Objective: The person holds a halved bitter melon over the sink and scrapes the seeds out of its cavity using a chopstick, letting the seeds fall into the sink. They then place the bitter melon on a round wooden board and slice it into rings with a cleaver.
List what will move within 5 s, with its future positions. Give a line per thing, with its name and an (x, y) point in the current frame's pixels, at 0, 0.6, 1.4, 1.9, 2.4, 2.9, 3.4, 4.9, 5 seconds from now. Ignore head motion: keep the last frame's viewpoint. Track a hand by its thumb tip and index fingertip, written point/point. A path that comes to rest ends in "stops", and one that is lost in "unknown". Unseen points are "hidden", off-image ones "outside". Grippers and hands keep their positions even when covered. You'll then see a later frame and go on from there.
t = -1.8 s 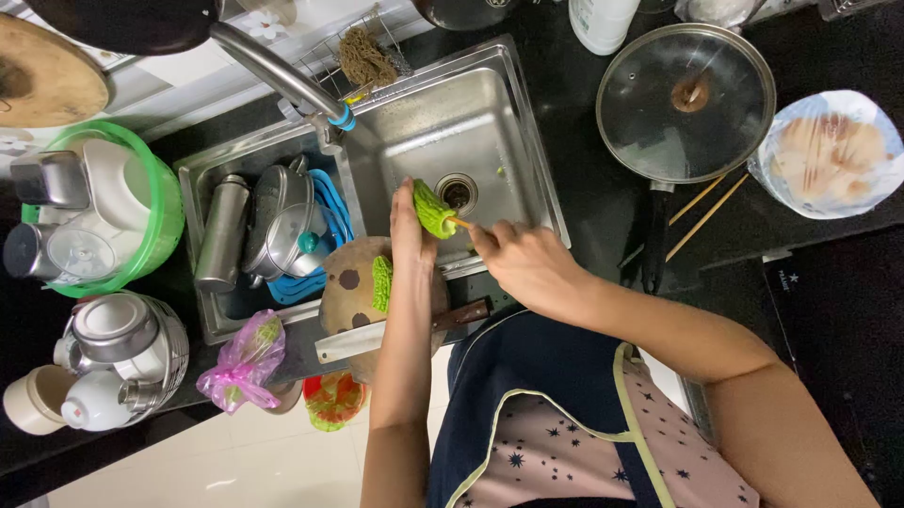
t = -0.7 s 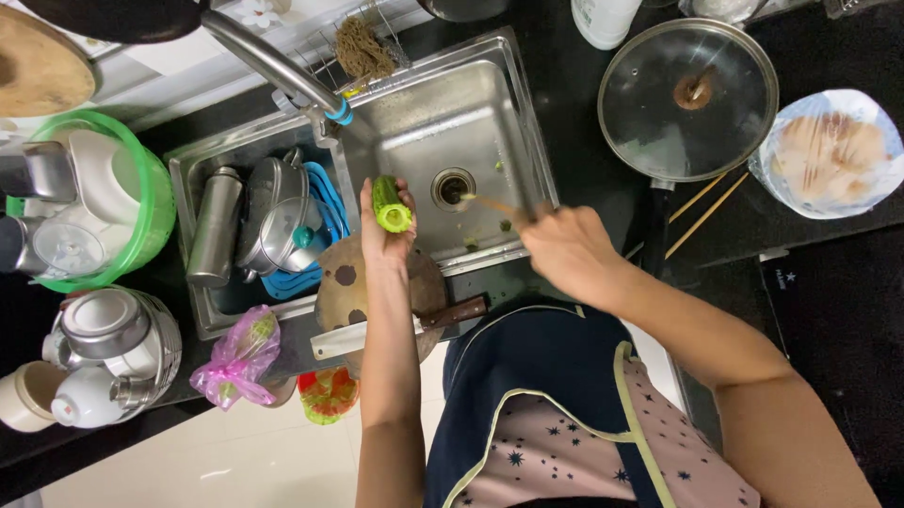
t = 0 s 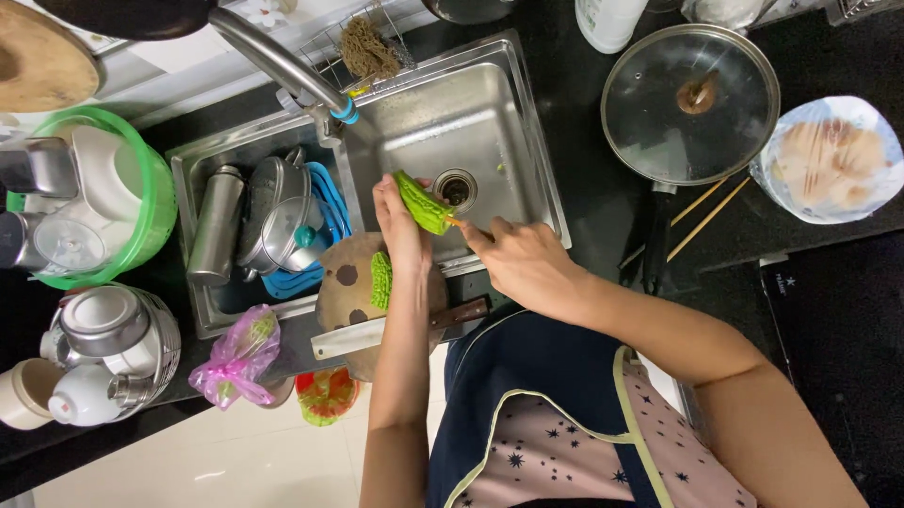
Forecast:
green bitter melon half: (424, 205) (379, 205) (410, 208) (459, 202) (457, 204) (442, 208) (447, 213) (410, 215) (404, 211)
wooden chopstick: (472, 229) (481, 234) (484, 220) (504, 229) (521, 235) (539, 219) (535, 224) (484, 242) (485, 239)
left hand: (386, 179)/(401, 179) (350, 187)/(372, 180) (389, 189)/(419, 184) (438, 192)/(440, 178) (453, 209)/(435, 171) (458, 222)/(444, 186) (466, 229)/(443, 191) (414, 190)/(400, 195) (416, 191)/(387, 195)
right hand: (498, 262)/(465, 219) (534, 270)/(504, 233) (530, 256)/(508, 218) (510, 244)/(495, 208) (537, 245)/(524, 235) (574, 239)/(563, 238) (579, 245)/(567, 225) (546, 272)/(501, 241) (547, 270)/(505, 238)

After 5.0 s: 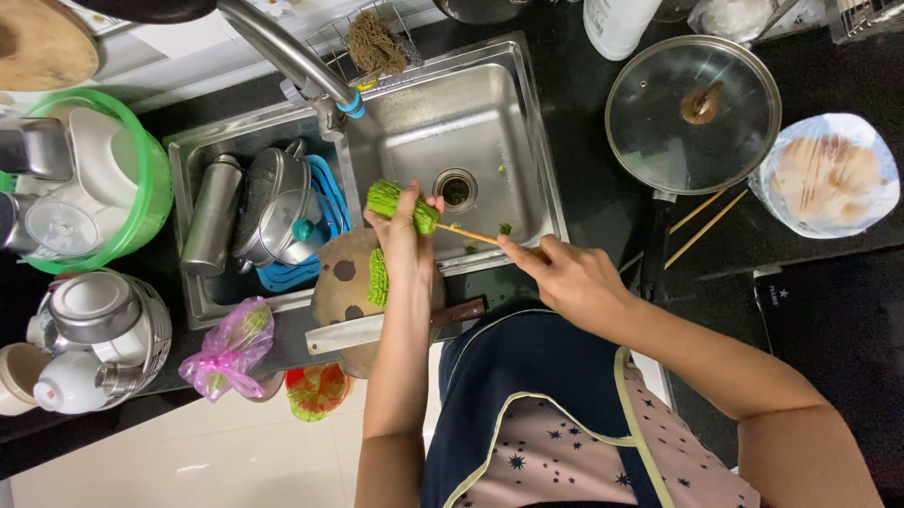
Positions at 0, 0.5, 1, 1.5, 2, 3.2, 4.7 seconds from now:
green bitter melon half: (403, 206) (395, 197) (414, 216) (387, 229) (335, 282) (343, 291) (343, 291)
green bitter melon half: (377, 277) (377, 277) (377, 277) (377, 277) (377, 277) hidden (403, 213)
wooden chopstick: (483, 238) (472, 262) (472, 247) (491, 262) (498, 247) (494, 252) (459, 265)
left hand: (415, 187)/(386, 190) (406, 182)/(381, 179) (395, 192)/(394, 194) (413, 223)/(367, 211) (357, 288)/(318, 273) (400, 272)/(378, 242) (377, 192)/(387, 176)
right hand: (543, 271)/(503, 238) (506, 285)/(478, 284) (506, 278)/(492, 252) (530, 286)/(514, 261) (527, 268)/(516, 247) (522, 274)/(513, 253) (500, 296)/(479, 273)

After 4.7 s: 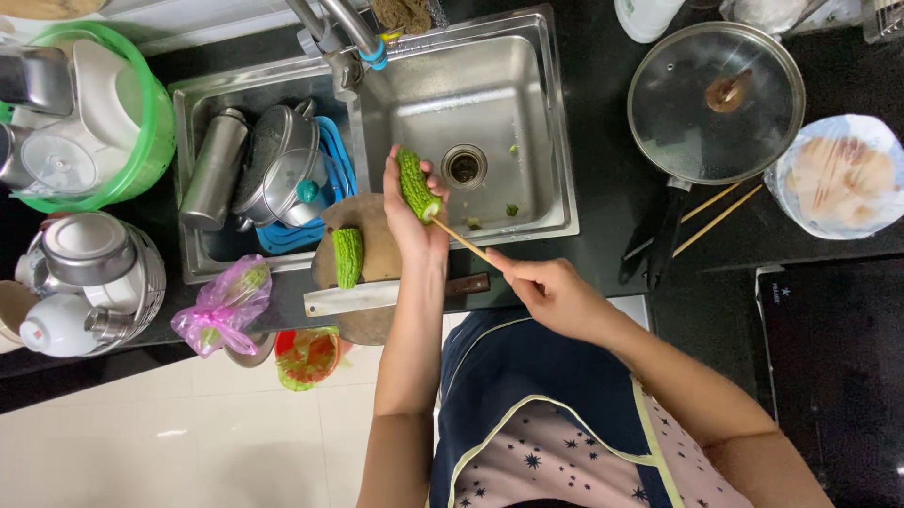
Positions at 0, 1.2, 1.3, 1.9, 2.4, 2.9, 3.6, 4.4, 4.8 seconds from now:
green bitter melon half: (417, 186) (400, 176) (400, 169) (412, 195) (412, 189) (415, 201) (404, 190) (419, 200) (419, 200)
wooden chopstick: (469, 246) (470, 249) (473, 245) (476, 230) (472, 246) (475, 224) (467, 214) (476, 221) (474, 229)
left hand: (391, 162)/(402, 148) (363, 155)/(385, 137) (361, 157)/(381, 132) (401, 151)/(404, 152) (380, 153)/(387, 164) (383, 155)/(397, 170) (376, 155)/(394, 162) (406, 161)/(414, 170) (398, 162)/(406, 171)
right hand: (508, 280)/(489, 255) (499, 268)/(470, 247) (504, 263)/(473, 246) (526, 268)/(498, 228) (500, 265)/(469, 255) (531, 266)/(497, 219) (515, 255)/(486, 209) (519, 247)/(483, 223) (505, 249)/(488, 247)

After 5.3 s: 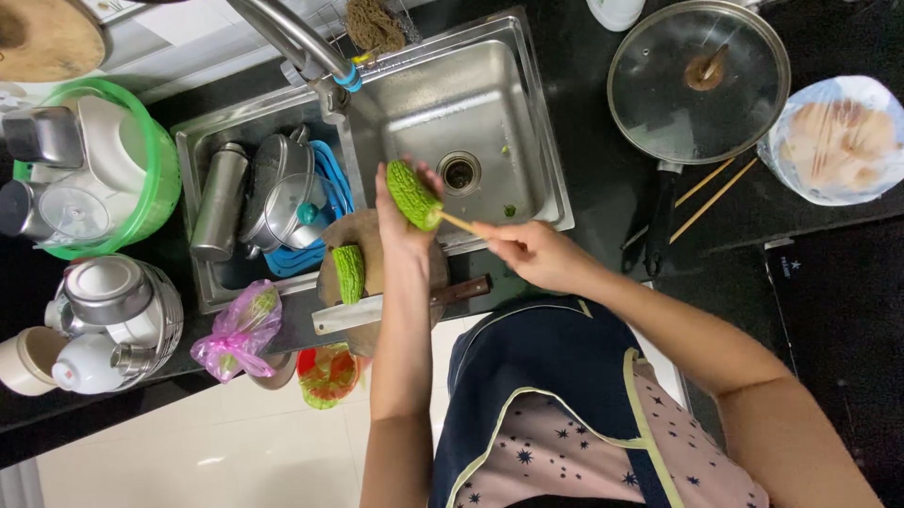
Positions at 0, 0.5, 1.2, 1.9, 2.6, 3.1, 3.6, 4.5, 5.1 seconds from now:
green bitter melon half: (412, 196) (419, 203) (409, 201) (423, 202) (401, 202) (399, 203) (432, 206) (424, 200) (422, 204)
wooden chopstick: (466, 226) (472, 225) (473, 222) (472, 238) (478, 234) (500, 216) (479, 225) (481, 197) (472, 182)
left hand: (379, 163)/(404, 163) (400, 162)/(398, 172) (372, 182)/(392, 186) (408, 166)/(411, 174) (372, 177)/(378, 185) (366, 174)/(374, 183) (419, 174)/(419, 177) (390, 170)/(404, 172) (392, 174)/(408, 176)
right hand: (491, 250)/(471, 227) (522, 252)/(487, 219) (500, 245)/(477, 236) (491, 254)/(477, 239) (503, 260)/(489, 244) (536, 237)/(521, 221) (508, 243)/(488, 223) (493, 231)/(494, 213) (475, 228)/(485, 226)

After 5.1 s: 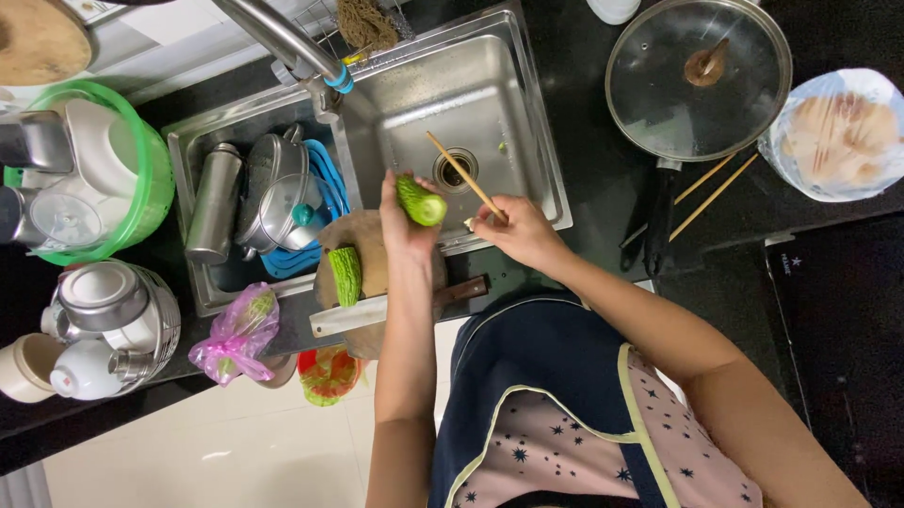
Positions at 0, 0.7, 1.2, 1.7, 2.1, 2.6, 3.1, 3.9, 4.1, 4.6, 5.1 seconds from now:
wooden chopstick: (469, 179) (452, 218) (452, 224) (450, 223) (460, 237) (452, 218) (454, 233) (453, 225) (459, 232) (460, 218) (460, 227)
left hand: (389, 172)/(405, 173) (375, 175)/(386, 174) (394, 190)/(392, 188) (388, 192)/(391, 188) (405, 180)/(400, 180) (383, 179)/(391, 188) (372, 179)/(390, 178) (384, 174)/(392, 176) (377, 174)/(387, 184) (384, 168)/(404, 186) (377, 165)/(391, 174)
right hand: (473, 226)/(483, 224) (510, 259)/(470, 216) (497, 253)/(457, 222) (505, 251)/(465, 214) (501, 250)/(463, 239) (506, 247)/(466, 212) (477, 246)/(452, 235) (494, 255)/(478, 243) (478, 238)/(452, 231) (501, 247)/(458, 208) (487, 243)/(463, 227)

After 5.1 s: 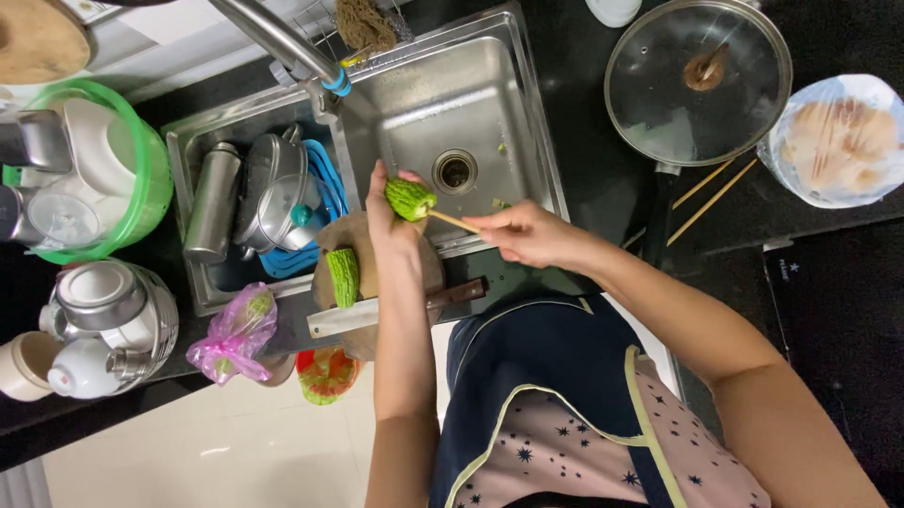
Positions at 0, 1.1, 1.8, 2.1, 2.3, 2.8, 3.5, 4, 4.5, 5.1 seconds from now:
green bitter melon half: (408, 198) (397, 197) (416, 195) (422, 201) (417, 198) (407, 204) (432, 203) (427, 202) (410, 203) (402, 199)
wooden chopstick: (460, 223) (454, 208) (451, 217) (442, 221) (525, 256) (447, 216) (541, 250) (453, 212) (455, 226) (493, 199)
left hand: (378, 161)/(392, 170) (373, 166)/(387, 176) (402, 165)/(407, 167) (406, 178)/(411, 181) (398, 180)/(405, 185) (390, 179)/(401, 183) (413, 179)/(420, 184) (399, 180)/(408, 186) (395, 182)/(403, 184) (386, 175)/(396, 180)
right hand: (488, 240)/(464, 223) (497, 232)/(466, 205) (490, 251)/(468, 211) (461, 258)/(452, 220) (460, 253)/(457, 237) (489, 251)/(463, 210) (471, 240)/(466, 220) (488, 239)/(462, 213) (476, 242)/(461, 227) (524, 224)/(498, 196)

